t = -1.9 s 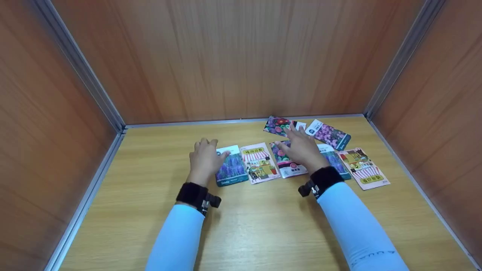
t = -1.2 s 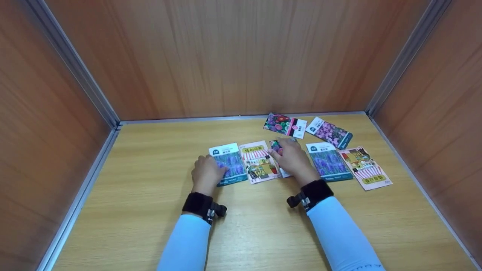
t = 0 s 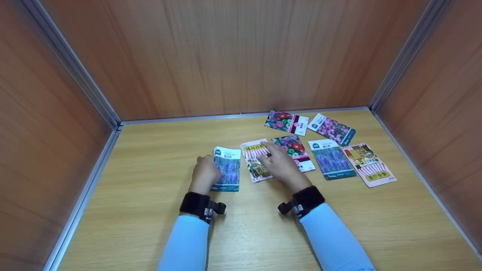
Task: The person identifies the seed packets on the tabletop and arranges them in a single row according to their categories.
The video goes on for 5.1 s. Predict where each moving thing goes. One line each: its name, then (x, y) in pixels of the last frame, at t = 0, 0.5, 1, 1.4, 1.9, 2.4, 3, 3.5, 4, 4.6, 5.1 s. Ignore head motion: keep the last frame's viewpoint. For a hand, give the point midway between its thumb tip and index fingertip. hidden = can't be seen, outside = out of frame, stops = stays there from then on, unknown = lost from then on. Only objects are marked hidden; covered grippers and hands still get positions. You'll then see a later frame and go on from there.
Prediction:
lavender seed packet: (226, 169) (227, 157) (238, 142) (243, 136) (248, 130) (248, 130) (248, 130) (235, 130) (200, 151) (184, 165) (185, 165)
left hand: (214, 171) (214, 156) (223, 144) (227, 143) (231, 144) (231, 145) (231, 145) (218, 142) (183, 154) (166, 173) (188, 167)
right hand: (256, 149) (252, 151) (251, 154) (256, 152) (262, 147) (263, 147) (262, 149) (260, 149) (276, 150) (304, 152) (304, 156)

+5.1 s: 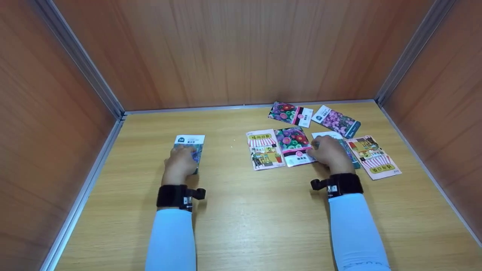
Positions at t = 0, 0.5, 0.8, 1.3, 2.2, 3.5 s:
lavender seed packet: (187, 154) (173, 152) (167, 154) stops
lavender seed packet: (337, 150) (337, 150) (337, 150) (337, 150) (332, 151) (313, 123)
left hand: (190, 156) (176, 158) (169, 159) (170, 159) (182, 152) (198, 149)
right hand: (307, 148) (306, 150) (307, 150) (317, 143) (330, 148) (321, 117)

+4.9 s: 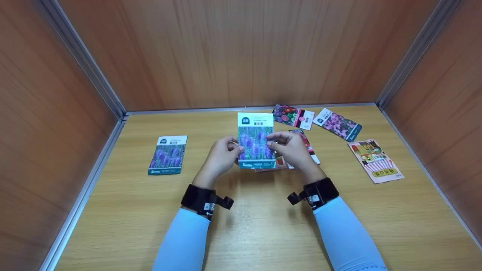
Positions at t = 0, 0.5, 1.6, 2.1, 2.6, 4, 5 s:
lavender seed packet: (256, 141) (228, 145) (219, 155) (212, 154) (202, 152) stops
left hand: (238, 145) (211, 147) (228, 160) (219, 162) (212, 157) (207, 154) (262, 172)
right hand: (264, 141) (275, 143) (275, 156) (276, 156) (275, 156) (275, 156) (281, 152)

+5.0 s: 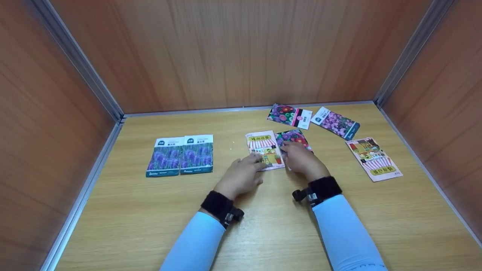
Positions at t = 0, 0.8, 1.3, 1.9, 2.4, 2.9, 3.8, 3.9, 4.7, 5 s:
pink striped cartoon seed packet: (264, 151) (251, 154) (238, 153) (232, 151) (229, 151) stops
pink striped cartoon seed packet: (374, 159) (374, 159) (374, 159) (374, 159) (374, 159) (374, 159) (374, 159) (374, 158) (376, 156) (363, 137)
multicolored flower seed packet: (296, 148) (294, 149) (299, 149) (312, 150) (314, 151) (317, 151) stops
left hand: (260, 172) (244, 169) (233, 166) (228, 165) (226, 165) (225, 165) (227, 163) stops
right hand: (279, 151) (277, 153) (283, 153) (296, 153) (298, 153) (299, 153) (351, 146) (354, 150) (362, 152) (367, 133)

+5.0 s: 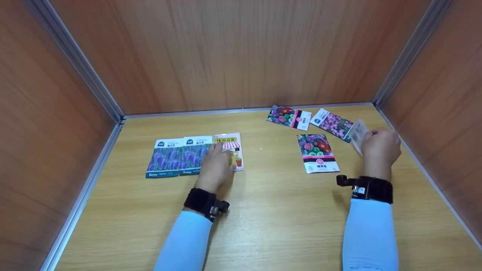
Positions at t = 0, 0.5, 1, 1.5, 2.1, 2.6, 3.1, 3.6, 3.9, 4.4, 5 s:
pink striped cartoon seed packet: (361, 138) (308, 132) (279, 142) (269, 151) (266, 151) (259, 150) stops
left hand: (229, 162) (232, 160) (231, 163) (231, 164) (231, 165) (229, 170) (229, 171) (230, 170) (231, 170) (239, 165) (241, 165)
right hand: (365, 134) (317, 124) (283, 140) (277, 153) (269, 161) (261, 161) (258, 162) (256, 163) (257, 163) (257, 161) (307, 152)

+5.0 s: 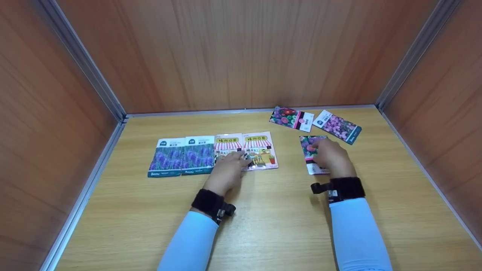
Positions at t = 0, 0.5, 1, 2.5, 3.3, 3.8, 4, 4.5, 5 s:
multicolored flower seed packet: (319, 154) (315, 155) (296, 154) (288, 152) stops
pink-purple flower seed packet: (337, 127) (337, 127) (337, 127) (337, 127) (337, 127) (337, 126) (345, 126) (354, 129) (354, 129)
right hand: (310, 154) (311, 159) (291, 157) (282, 155) (308, 147) (328, 137) (335, 138) (316, 134) (303, 137)

